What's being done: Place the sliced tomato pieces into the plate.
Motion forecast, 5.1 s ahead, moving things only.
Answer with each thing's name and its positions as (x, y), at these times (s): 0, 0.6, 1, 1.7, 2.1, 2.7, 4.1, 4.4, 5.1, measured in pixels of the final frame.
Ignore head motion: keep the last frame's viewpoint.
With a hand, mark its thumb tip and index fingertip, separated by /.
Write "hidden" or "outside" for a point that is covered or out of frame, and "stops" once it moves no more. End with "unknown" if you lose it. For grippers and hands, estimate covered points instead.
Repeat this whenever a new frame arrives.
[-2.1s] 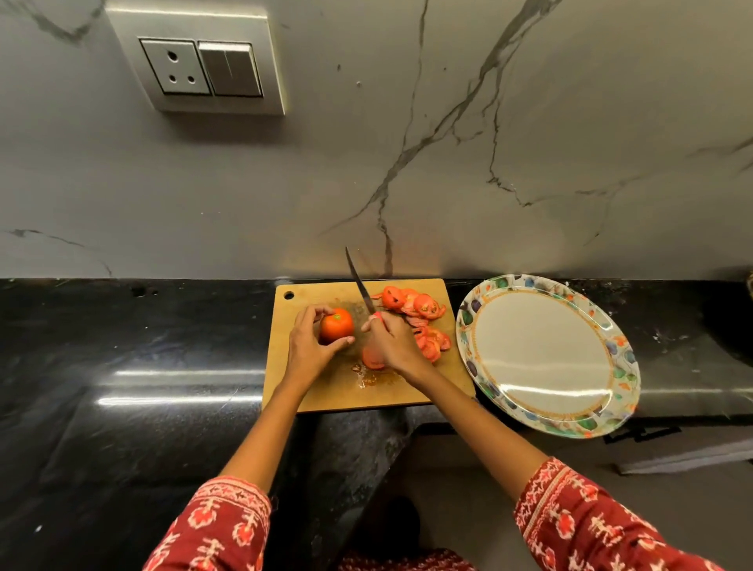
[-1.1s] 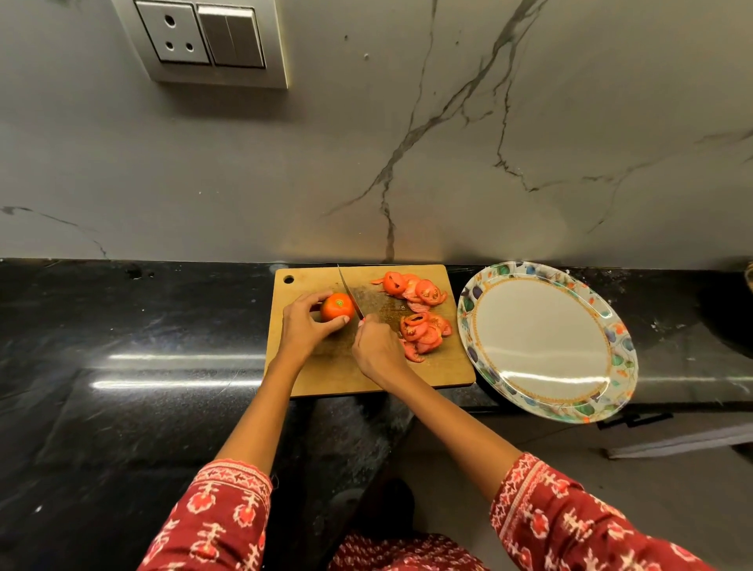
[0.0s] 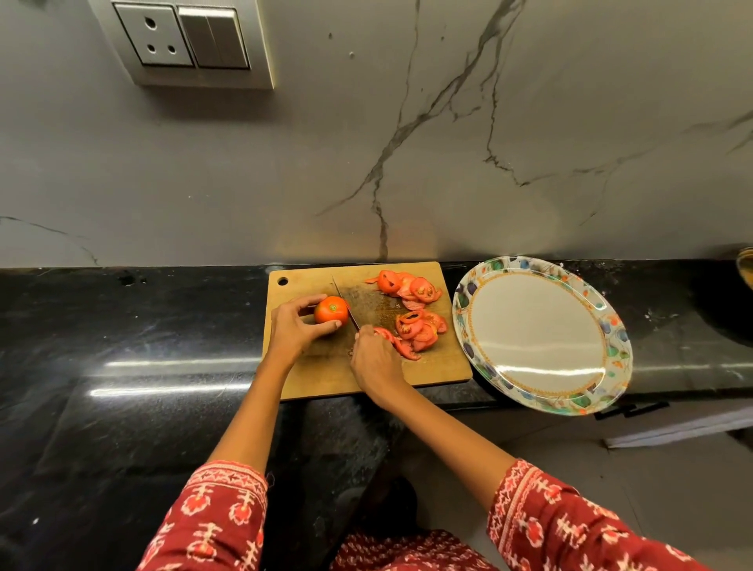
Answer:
red-handled knife: (352, 318) (365, 304) (376, 363) (413, 343) (388, 350) (358, 315) (358, 313) (360, 317) (355, 310)
bunch of tomato slices: (389, 338) (389, 338) (378, 341) (412, 318) (416, 309) stops
right hand: (363, 336)/(364, 333) (374, 318)/(377, 321) (395, 381)/(399, 382) (429, 363)/(432, 362) (407, 364)/(411, 365) (368, 329)/(369, 339) (369, 332)/(371, 334) (365, 339)/(370, 335) (362, 334)/(366, 332)

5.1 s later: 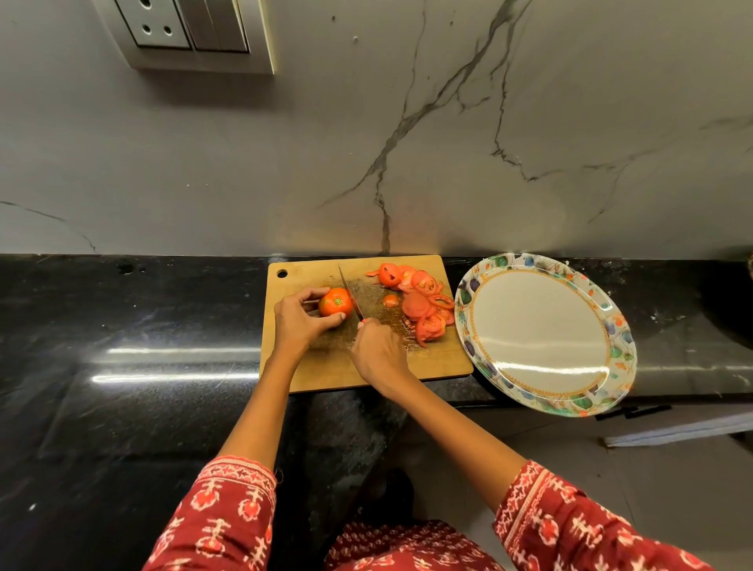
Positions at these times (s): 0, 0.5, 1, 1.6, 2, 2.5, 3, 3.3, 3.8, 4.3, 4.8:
red-handled knife: (355, 305) (356, 305) (349, 299) (356, 314) (371, 328) (361, 302) (358, 307) (353, 300) (353, 301) (355, 307) (346, 305)
right hand: (362, 329)/(366, 327) (364, 326)/(367, 324) (356, 318)/(358, 319) (362, 333)/(366, 332) (390, 350)/(389, 347) (369, 317)/(373, 325) (367, 321)/(370, 327) (361, 317)/(364, 318) (362, 320)/(367, 321) (359, 330)/(365, 329) (357, 321)/(360, 320)

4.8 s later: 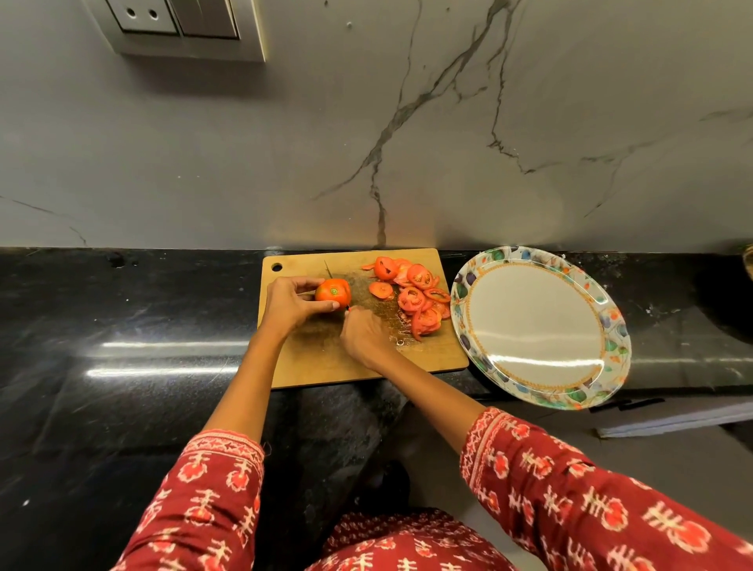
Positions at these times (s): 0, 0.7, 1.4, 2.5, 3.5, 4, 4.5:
red-handled knife: (341, 299) (384, 318) (356, 293) (358, 297) (348, 298) (355, 307) (377, 308)
right hand: (353, 316)/(355, 314) (392, 344)/(394, 340) (366, 308)/(371, 314) (365, 317)/(371, 315) (358, 320)/(362, 316) (369, 327)/(369, 324) (385, 326)/(386, 332)

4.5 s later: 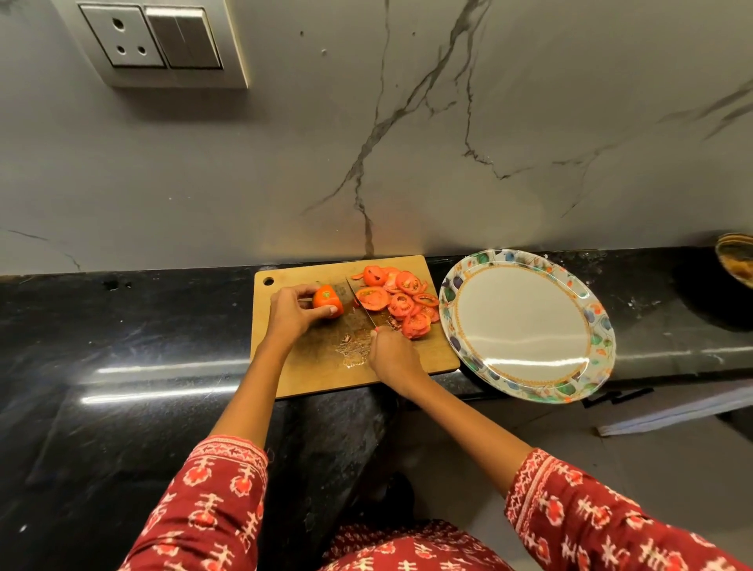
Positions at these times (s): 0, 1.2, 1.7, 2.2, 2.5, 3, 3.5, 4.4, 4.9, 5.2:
red-handled knife: (367, 314) (345, 303) (345, 302) (341, 305) (342, 310) (357, 334) (364, 318) (348, 303) (352, 305) (347, 299)
right hand: (376, 332)/(378, 338) (354, 318)/(359, 321) (353, 317)/(358, 322) (349, 320)/(352, 331) (352, 324)/(356, 329) (378, 352)/(374, 349) (380, 338)/(378, 338) (356, 318)/(360, 326) (361, 317)/(366, 321) (356, 315)/(359, 319)

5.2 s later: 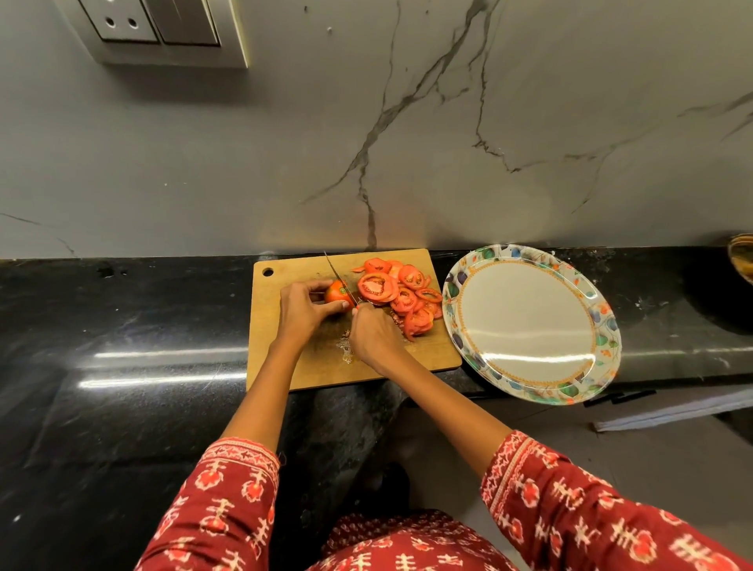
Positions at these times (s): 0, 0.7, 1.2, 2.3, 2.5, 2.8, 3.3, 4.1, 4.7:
red-handled knife: (348, 293) (344, 300) (352, 313) (369, 301) (353, 299) (351, 300) (346, 293) (346, 300) (349, 311)
right hand: (357, 310)/(361, 314) (355, 314)/(358, 318) (365, 328)/(366, 330) (377, 314)/(378, 330) (360, 312)/(362, 326) (360, 315)/(362, 325) (356, 309)/(360, 313) (355, 313)/(356, 319) (361, 329)/(365, 327)

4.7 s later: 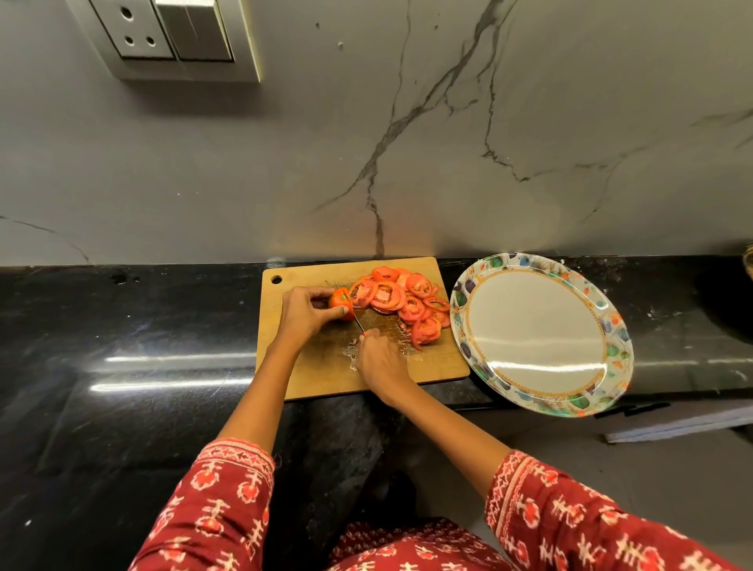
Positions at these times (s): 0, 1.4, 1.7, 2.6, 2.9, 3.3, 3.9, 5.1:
red-handled knife: (356, 319) (372, 323) (372, 306) (369, 300) (363, 300) (354, 322) (362, 306) (369, 287)
whole tomato: (340, 301) (336, 309) (344, 311) (349, 302) (338, 306) (334, 309) (329, 306) (347, 320)
left hand: (346, 308)/(332, 288) (347, 327)/(326, 298) (353, 326)/(329, 291) (359, 318)/(335, 286) (352, 322)/(333, 291) (341, 320)/(327, 289) (339, 314)/(320, 293) (343, 329)/(342, 305)
right hand: (368, 337)/(372, 335) (386, 336)/(387, 333) (381, 320)/(384, 334) (375, 317)/(375, 333) (372, 319)/(370, 335) (362, 335)/(364, 348) (365, 322)/(361, 340) (348, 329)/(348, 306)

